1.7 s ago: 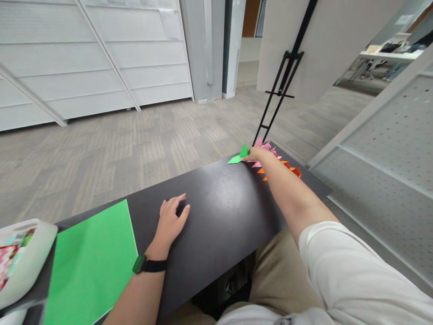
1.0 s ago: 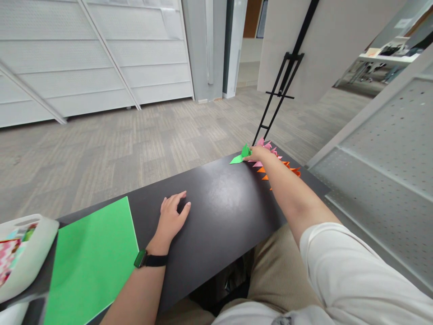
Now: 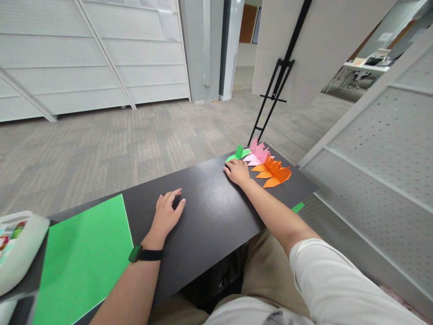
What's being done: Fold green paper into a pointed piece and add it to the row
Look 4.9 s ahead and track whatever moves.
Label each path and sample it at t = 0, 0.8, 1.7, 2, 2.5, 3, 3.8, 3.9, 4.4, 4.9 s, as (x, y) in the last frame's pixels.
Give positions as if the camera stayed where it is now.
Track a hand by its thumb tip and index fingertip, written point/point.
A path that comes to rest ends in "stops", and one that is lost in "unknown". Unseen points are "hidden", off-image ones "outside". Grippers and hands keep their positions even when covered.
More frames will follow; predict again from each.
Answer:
bright green paper sheet: (85, 255) (85, 255) (85, 255) (85, 255) (85, 255) (85, 255) (85, 255) (85, 255) (92, 250) (69, 241)
left hand: (183, 200)/(182, 191) (183, 199)/(182, 191) (181, 199)/(181, 192) (181, 199)/(181, 192) (181, 199)/(181, 192) (181, 199)/(180, 191) (172, 200)/(175, 190) (158, 207)/(159, 198) (121, 275)/(115, 265) (24, 298)/(37, 283)
right hand: (224, 168)/(225, 165) (253, 184)/(250, 177) (267, 183)/(264, 178) (252, 176)/(252, 170) (243, 169)/(245, 164) (242, 166)/(244, 162) (217, 181)/(215, 176) stops

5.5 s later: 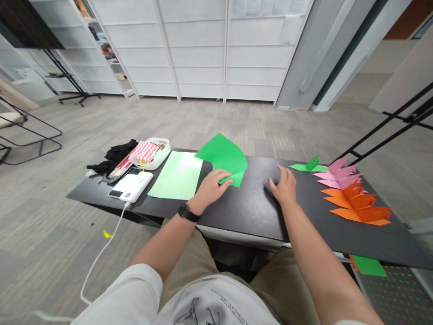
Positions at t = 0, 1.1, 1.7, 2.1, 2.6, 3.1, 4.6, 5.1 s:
bright green paper sheet: (224, 158) (247, 163) (249, 165) (249, 174) (250, 176) (248, 175) (251, 184) (249, 186)
left hand: (230, 180)/(233, 177) (236, 175)/(235, 178) (232, 174)/(232, 169) (231, 172)/(228, 170) (231, 172)/(229, 173) (246, 190)/(251, 187) (250, 210)/(250, 192) (251, 211)/(251, 195)
right hand: (271, 178)/(278, 166) (249, 179)/(247, 172) (252, 177)/(258, 181) (252, 176)/(262, 180) (255, 179)/(254, 172) (254, 180)/(252, 172) (259, 186)/(255, 182) (256, 184)/(252, 179)

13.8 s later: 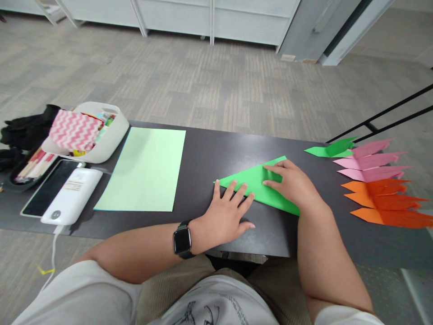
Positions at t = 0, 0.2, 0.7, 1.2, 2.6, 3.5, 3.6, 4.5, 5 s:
left hand: (254, 225)/(254, 196) (255, 225)/(254, 196) (254, 227)/(254, 197) (254, 232)/(253, 198) (247, 204)/(256, 198) (245, 203)/(250, 187) (245, 203)/(250, 187) (246, 203)/(250, 187) (246, 212)/(250, 188)
right hand: (265, 181)/(263, 168) (264, 180)/(263, 168) (265, 180)/(262, 167) (264, 180)/(263, 168) (259, 184)/(249, 175) stops

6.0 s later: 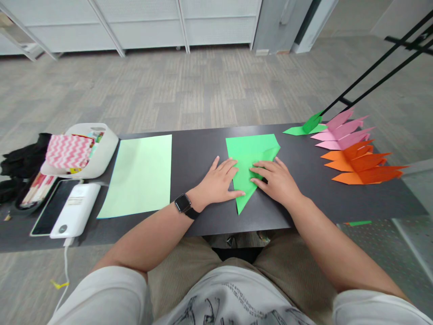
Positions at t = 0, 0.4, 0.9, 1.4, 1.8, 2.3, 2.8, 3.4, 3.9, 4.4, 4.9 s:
right hand: (253, 179)/(249, 172) (254, 178)/(250, 172) (247, 197)/(248, 194) (242, 204)/(246, 194) (239, 211)/(245, 194) (244, 206)/(246, 196) (242, 208)/(246, 195) (243, 208)/(245, 196) (243, 207)/(245, 195) (248, 213)/(243, 203) (248, 226)/(240, 210)

